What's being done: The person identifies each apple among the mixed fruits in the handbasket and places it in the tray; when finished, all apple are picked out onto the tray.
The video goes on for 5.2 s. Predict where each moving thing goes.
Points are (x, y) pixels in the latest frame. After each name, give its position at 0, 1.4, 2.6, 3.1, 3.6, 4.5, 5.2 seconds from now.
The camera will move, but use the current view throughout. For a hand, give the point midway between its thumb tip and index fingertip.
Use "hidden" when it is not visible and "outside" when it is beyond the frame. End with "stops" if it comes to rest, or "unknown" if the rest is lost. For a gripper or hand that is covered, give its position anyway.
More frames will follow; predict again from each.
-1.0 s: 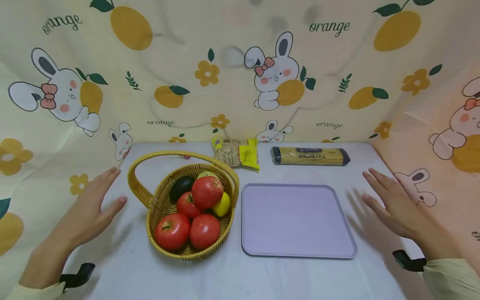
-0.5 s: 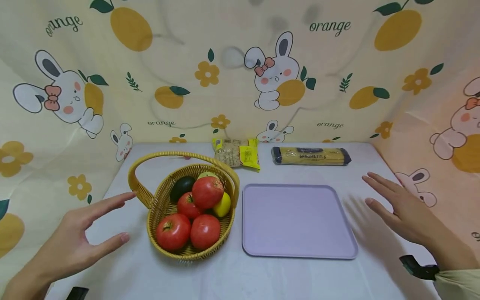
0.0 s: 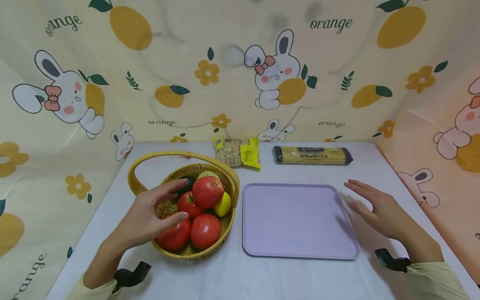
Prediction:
red apple with a pale speckled end: (207, 192) (209, 194) (278, 211) (316, 199) (333, 184) (318, 193) (320, 194)
left hand: (192, 198) (219, 193) (290, 210) (330, 198) (344, 180) (326, 190) (336, 184)
right hand: (349, 193) (339, 199) stops

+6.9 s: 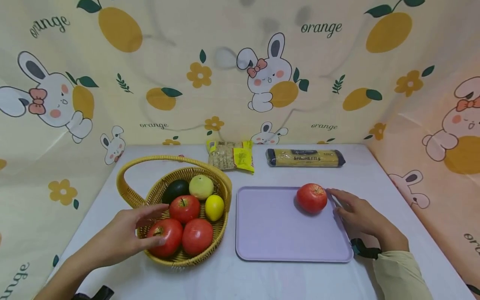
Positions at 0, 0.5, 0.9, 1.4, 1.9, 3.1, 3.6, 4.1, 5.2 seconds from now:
large red apple with green stem: (165, 238) (166, 236) (164, 233) (166, 229) (181, 230) (266, 226) (291, 218) (309, 218) (317, 227)
left hand: (174, 224) (181, 238) (178, 232) (180, 226) (193, 227) (278, 226) (303, 218) (321, 216) (326, 227)

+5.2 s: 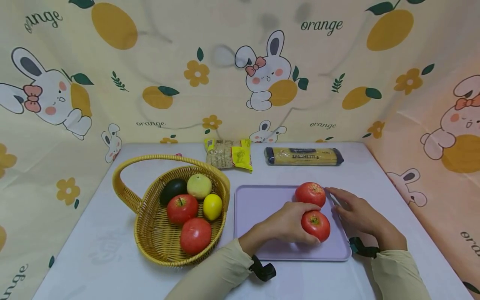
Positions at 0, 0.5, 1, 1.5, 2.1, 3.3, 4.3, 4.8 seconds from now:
large red apple with green stem: (315, 227) (320, 230) (323, 232) (319, 232) stops
left hand: (324, 226) (330, 230) (333, 232) (325, 230) (267, 233) (183, 203) (188, 210) (186, 211)

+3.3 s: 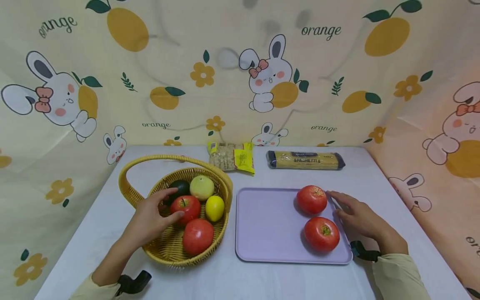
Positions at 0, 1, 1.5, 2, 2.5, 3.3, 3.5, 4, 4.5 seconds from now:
red apple with dark stem: (185, 209) (184, 210) (183, 211) (183, 211) (183, 206) (190, 215) (202, 215) (241, 216) (272, 206)
left hand: (185, 202) (190, 210) (188, 210) (190, 209) (190, 205) (197, 212) (208, 212) (248, 213) (279, 202)

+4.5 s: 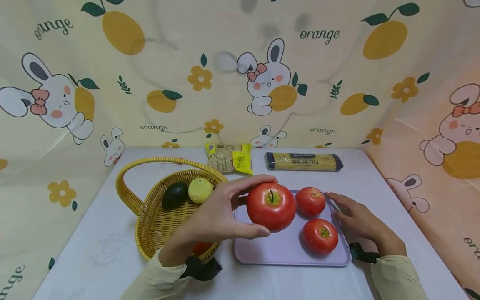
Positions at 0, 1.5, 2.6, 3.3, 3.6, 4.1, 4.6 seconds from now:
red apple with dark stem: (271, 207) (300, 193) (284, 197) (287, 199) stops
left hand: (278, 203) (308, 188) (290, 195) (292, 198) (292, 195) (304, 215) (244, 235)

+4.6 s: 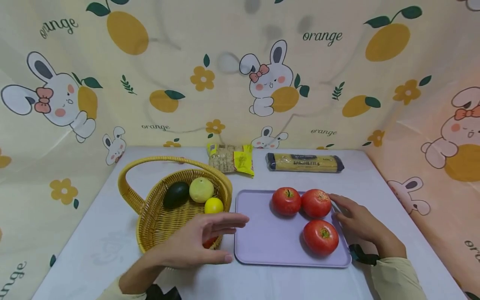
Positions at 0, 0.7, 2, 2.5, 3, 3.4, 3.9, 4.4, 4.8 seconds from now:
pinkish red apple: (208, 241) (208, 241) (191, 225) (192, 221) (192, 221) (203, 227) (236, 228) (264, 229) (280, 234)
left hand: (245, 235) (202, 226) (201, 223) (201, 218) (199, 221) (211, 224) (243, 227) (273, 229) (290, 232)

